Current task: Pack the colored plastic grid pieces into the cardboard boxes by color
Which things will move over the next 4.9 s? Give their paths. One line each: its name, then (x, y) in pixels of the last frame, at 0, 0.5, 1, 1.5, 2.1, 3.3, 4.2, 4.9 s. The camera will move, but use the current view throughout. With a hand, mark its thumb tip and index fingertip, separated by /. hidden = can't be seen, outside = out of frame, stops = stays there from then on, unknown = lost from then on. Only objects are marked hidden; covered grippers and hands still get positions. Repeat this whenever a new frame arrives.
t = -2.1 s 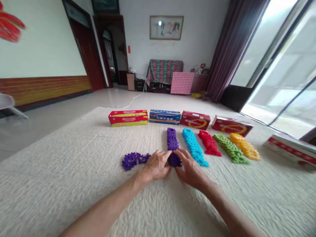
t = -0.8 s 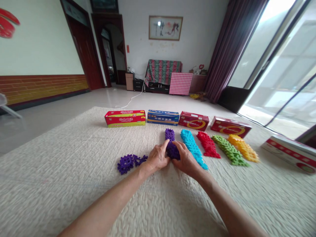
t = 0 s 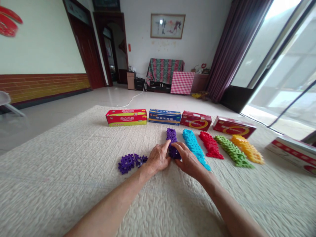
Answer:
small pile of purple grid pieces: (131, 163) (131, 163) (131, 163) (131, 163) (131, 163) (148, 157) (143, 156) (149, 155)
left hand: (168, 156)/(171, 140) (167, 154)/(170, 137) (167, 153)/(169, 139) (167, 154)/(170, 140) (166, 154)/(171, 139) (145, 160)/(149, 145) (140, 158)/(143, 148) (144, 150)/(148, 147)
right hand: (178, 158)/(170, 145) (179, 157)/(168, 142) (177, 157)/(172, 142) (177, 159)/(171, 144) (177, 160)/(171, 145) (153, 163)/(151, 155) (152, 164)/(148, 156) (145, 165)/(148, 148)

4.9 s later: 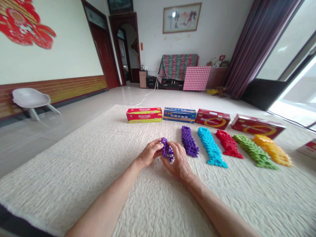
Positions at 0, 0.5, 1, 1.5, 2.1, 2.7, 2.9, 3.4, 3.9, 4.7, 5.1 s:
small pile of purple grid pieces: (167, 149) (168, 151) (169, 152) (171, 153) (176, 153) (169, 153) (169, 153) (170, 155) (173, 156) (170, 154) (171, 155)
left hand: (164, 145)/(166, 142) (164, 146)/(167, 141) (166, 147)/(166, 139) (170, 150)/(169, 141) (177, 154)/(182, 151) (159, 141)/(160, 140) (163, 149)/(167, 145) (165, 157)/(173, 152) (169, 156)/(174, 154) (176, 157)/(178, 151) (165, 148)/(169, 148)
right hand: (164, 157)/(167, 142) (166, 157)/(167, 144) (195, 157)/(193, 144) (194, 158)/(195, 145) (180, 163)/(182, 147) (196, 161)/(192, 148) (195, 161)/(191, 147) (181, 165)/(175, 155) (181, 161)/(175, 156) (193, 152)/(192, 146) (192, 157)/(191, 155)

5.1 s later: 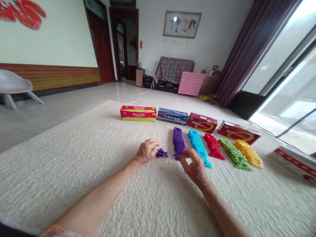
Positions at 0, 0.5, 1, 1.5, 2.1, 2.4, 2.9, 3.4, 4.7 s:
left hand: (157, 146)/(161, 147) (156, 147)/(160, 147) (152, 144)/(158, 143) (152, 143)/(157, 142) (153, 143)/(158, 142) (154, 144)/(158, 143) (155, 144)/(158, 143) (155, 145)/(159, 144) (161, 151)/(168, 144)
right hand: (181, 156)/(181, 154) (164, 159)/(166, 166) (162, 162)/(153, 157) (164, 158)/(156, 154) (164, 160)/(160, 151) (164, 162)/(158, 154) (173, 159)/(169, 152) (183, 161)/(179, 152) (186, 162)/(183, 150)

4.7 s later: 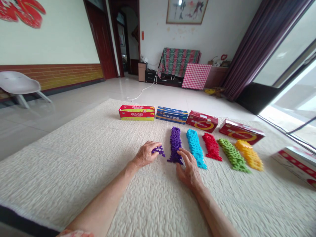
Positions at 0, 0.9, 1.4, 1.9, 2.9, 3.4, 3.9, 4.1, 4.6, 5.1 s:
red and yellow cardboard box: (137, 113) (137, 113) (137, 113) (137, 113) (137, 113) (137, 113) (137, 113) (137, 112) (136, 124) (135, 143)
left hand: (157, 152)/(163, 145) (154, 150)/(162, 143) (156, 153)/(160, 153) (158, 149)/(162, 147) (164, 152)/(169, 151) (163, 152)/(168, 151) (133, 117)/(136, 112) (131, 114)/(134, 110) (129, 125)/(130, 127) (121, 141)/(127, 140)
right hand: (180, 164)/(177, 152) (176, 168)/(174, 155) (177, 165)/(175, 154) (178, 166)/(176, 153) (179, 168)/(176, 153) (179, 168)/(177, 153) (152, 137)/(148, 127) (146, 122)/(144, 112) (149, 125)/(148, 127) (147, 144)/(147, 152)

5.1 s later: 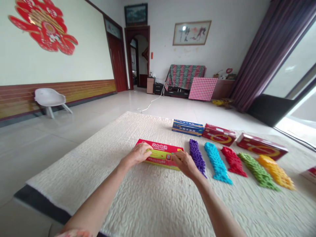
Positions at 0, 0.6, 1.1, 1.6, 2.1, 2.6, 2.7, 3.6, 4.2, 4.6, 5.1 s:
red and yellow cardboard box: (159, 155) (160, 154) (160, 154) (159, 154) (160, 155) (161, 150) (160, 151) (163, 145) stops
left hand: (149, 152)/(153, 152) (148, 158)/(153, 146) (147, 155)/(153, 145) (145, 154)/(153, 145) (148, 148)/(150, 140) (145, 127)/(144, 126) (145, 127)/(145, 129) (148, 129)/(149, 127) (150, 132)/(155, 130) (155, 135)/(159, 137) (157, 134)/(159, 136)
right hand: (173, 156)/(173, 164) (171, 161)/(169, 148) (170, 162)/(168, 147) (173, 158)/(169, 148) (176, 151)/(175, 144) (185, 134)/(181, 135) (185, 134)/(181, 136) (184, 138)/(184, 135) (184, 142)/(183, 140) (187, 142)/(184, 141) (203, 152)/(200, 153)

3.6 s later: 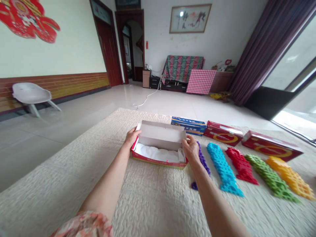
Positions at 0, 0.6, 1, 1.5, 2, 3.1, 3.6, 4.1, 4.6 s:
red and yellow cardboard box: (159, 148) (160, 151) (160, 152) (158, 150) (159, 151) (162, 153) (164, 156) stops
small stack of purple grid pieces: (195, 186) (195, 186) (195, 186) (195, 186) (201, 187) (180, 145) (148, 148) (145, 148) (144, 147)
left hand: (141, 131)/(142, 127) (143, 135)/(149, 131) (149, 137)/(154, 140) (151, 136)/(155, 137) (151, 136)/(154, 137) (144, 136)/(148, 137) (148, 129)/(153, 128) (145, 131)/(151, 129) (145, 133)/(150, 130)
right hand: (184, 140)/(184, 136) (184, 145)/(182, 142) (188, 146)/(184, 143) (207, 157)/(204, 159) (208, 188)/(203, 178) (181, 146)/(178, 143) (153, 145)/(149, 145) (149, 144)/(144, 145) (148, 144)/(144, 145)

